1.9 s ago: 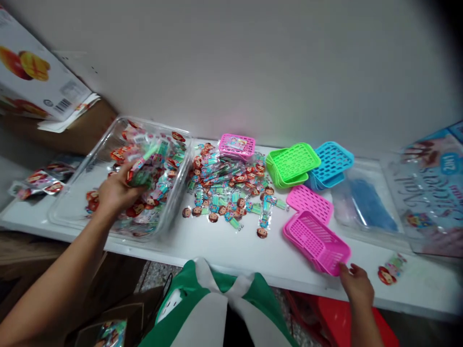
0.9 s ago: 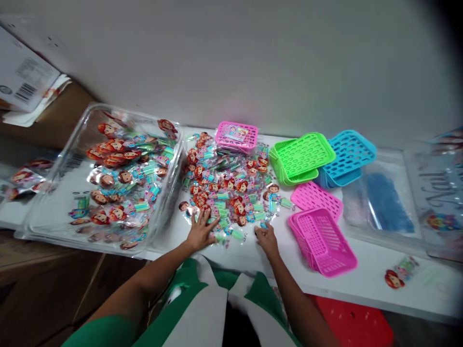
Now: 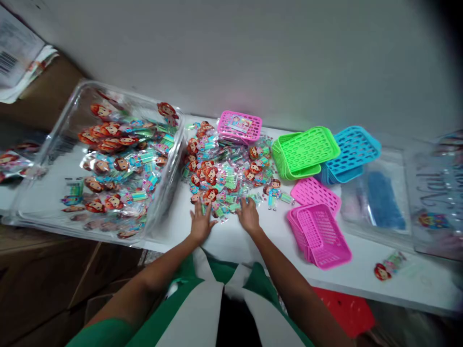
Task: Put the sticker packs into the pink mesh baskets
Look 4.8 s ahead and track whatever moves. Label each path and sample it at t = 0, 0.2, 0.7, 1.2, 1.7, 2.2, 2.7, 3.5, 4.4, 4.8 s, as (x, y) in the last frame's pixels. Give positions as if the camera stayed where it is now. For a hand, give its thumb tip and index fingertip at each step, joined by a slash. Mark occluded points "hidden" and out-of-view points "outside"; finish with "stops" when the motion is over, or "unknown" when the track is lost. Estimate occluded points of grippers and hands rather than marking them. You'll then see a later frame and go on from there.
stack of sticker packs: hidden hidden hidden (247, 230) (230, 234) (230, 234) (239, 233) (238, 235) (233, 239) (219, 255)
left hand: (217, 219)/(209, 203) (221, 192)/(214, 177) (218, 204)/(215, 190) (243, 226)/(240, 225) (231, 223)/(227, 221) (233, 228)/(229, 222) (246, 227)/(242, 223) (248, 233)/(244, 223) (241, 234)/(238, 224) (225, 250)/(224, 243)
right hand: (238, 211)/(242, 199) (245, 186)/(244, 184) (258, 215)/(258, 210) (248, 231)/(247, 231) (260, 214)/(264, 214) (259, 210)/(256, 201) (247, 236)/(247, 234) (247, 229)/(241, 222) unknown

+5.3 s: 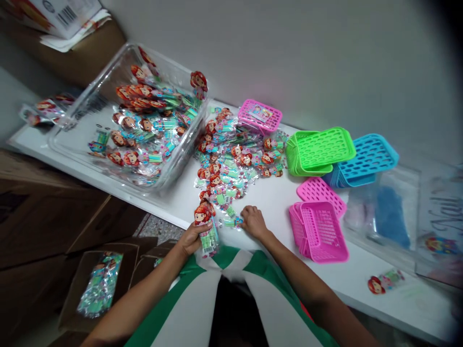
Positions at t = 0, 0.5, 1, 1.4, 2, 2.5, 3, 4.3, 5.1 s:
stack of sticker packs: (206, 229) (200, 227) (204, 230) (185, 220) (199, 214) (197, 210) (202, 198) (223, 214) (215, 212)
left hand: (214, 226)/(214, 219) (208, 227)/(210, 218) (210, 236)/(214, 224) (192, 216)/(194, 211) (203, 208)/(205, 202) (203, 205)/(205, 197) (205, 190)/(207, 183) (230, 208)/(231, 199) (222, 205)/(221, 199)
right hand: (242, 222)/(244, 215) (229, 226)/(232, 218) (217, 215)/(218, 215) (225, 187)/(226, 187) (217, 196)/(220, 196) (213, 151)/(215, 147) (216, 185)/(216, 192) (258, 197)/(260, 200) (266, 180)/(265, 177)

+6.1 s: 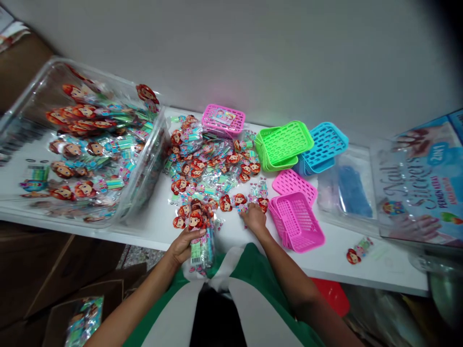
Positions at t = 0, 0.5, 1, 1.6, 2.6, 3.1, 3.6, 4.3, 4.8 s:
left hand: (207, 234)/(208, 227) (212, 226)/(212, 221) (206, 228)/(207, 225) (205, 226)/(208, 223) (202, 229)/(204, 223) (205, 229)/(208, 227) (198, 230)/(201, 222) (201, 228)/(205, 223) (205, 233)/(207, 227)
right hand: (243, 212)/(249, 208) (243, 214)/(246, 211) (236, 209)/(234, 199) (219, 211)/(219, 215) (230, 196)/(226, 192) (217, 221)/(218, 228) (230, 186)/(227, 185) (234, 183)/(233, 179) (238, 188)/(237, 187)

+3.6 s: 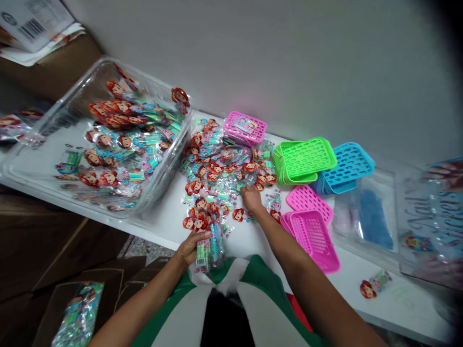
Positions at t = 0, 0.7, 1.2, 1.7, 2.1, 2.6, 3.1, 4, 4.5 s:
stack of sticker packs: (207, 243) (213, 239) (214, 241) (221, 233) (221, 240) (214, 238) (211, 235) (215, 239) (223, 245)
left hand: (212, 234)/(214, 226) (215, 233)/(218, 228) (217, 238)/(219, 232) (224, 240)/(223, 224) (224, 235)/(226, 231) (215, 231)/(219, 228) (213, 229)/(219, 224) (214, 229)/(217, 225) (223, 244)/(228, 226)
right hand: (245, 193)/(242, 191) (250, 191)/(249, 186) (253, 197)/(252, 196) (255, 200)/(252, 195) (262, 228)/(258, 221) (235, 242)/(230, 240) (256, 185)/(252, 182) (235, 240)/(235, 236) unknown

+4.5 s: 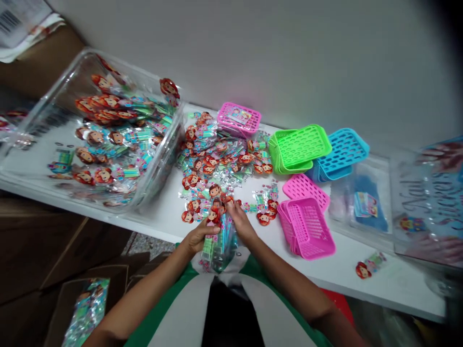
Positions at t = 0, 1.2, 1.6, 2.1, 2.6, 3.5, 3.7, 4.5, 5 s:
stack of sticker packs: (219, 234) (222, 241) (231, 243) (224, 237) (232, 245) (265, 243) (317, 236) (334, 224) (367, 236)
pink mesh basket: (311, 228) (311, 228) (311, 228) (311, 228) (311, 228) (311, 228) (311, 228) (296, 225) (287, 224)
stack of pink mesh baskets: (303, 230) (303, 230) (303, 230) (303, 230) (303, 230) (303, 230) (303, 230) (297, 230) (293, 230)
left hand: (219, 233)/(224, 216) (216, 237)/(228, 223) (224, 249)/(236, 222) (224, 231)/(229, 216) (236, 243)/(238, 221) (279, 247)/(267, 218) (306, 242)/(296, 217) unknown

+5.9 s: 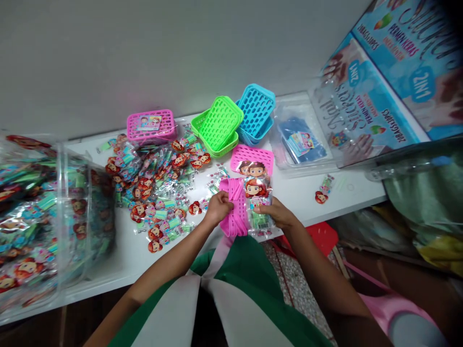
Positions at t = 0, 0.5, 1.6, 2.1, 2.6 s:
stack of sticker packs: (257, 198) (256, 201) (232, 223) (217, 182) (204, 215)
pink mesh basket: (235, 206) (231, 199) (244, 149) (167, 209) (150, 254)
stack of pink mesh baskets: (237, 212) (234, 209) hidden (259, 195) (259, 195)
left hand: (232, 206)/(229, 201) (234, 189)/(227, 190) (253, 181)/(260, 183) (185, 234)/(192, 232) (170, 270)/(181, 262)
right hand: (255, 210)/(250, 197) (256, 219)/(249, 199) (242, 237)/(233, 222) (216, 191)/(212, 177) (211, 221)/(201, 210)

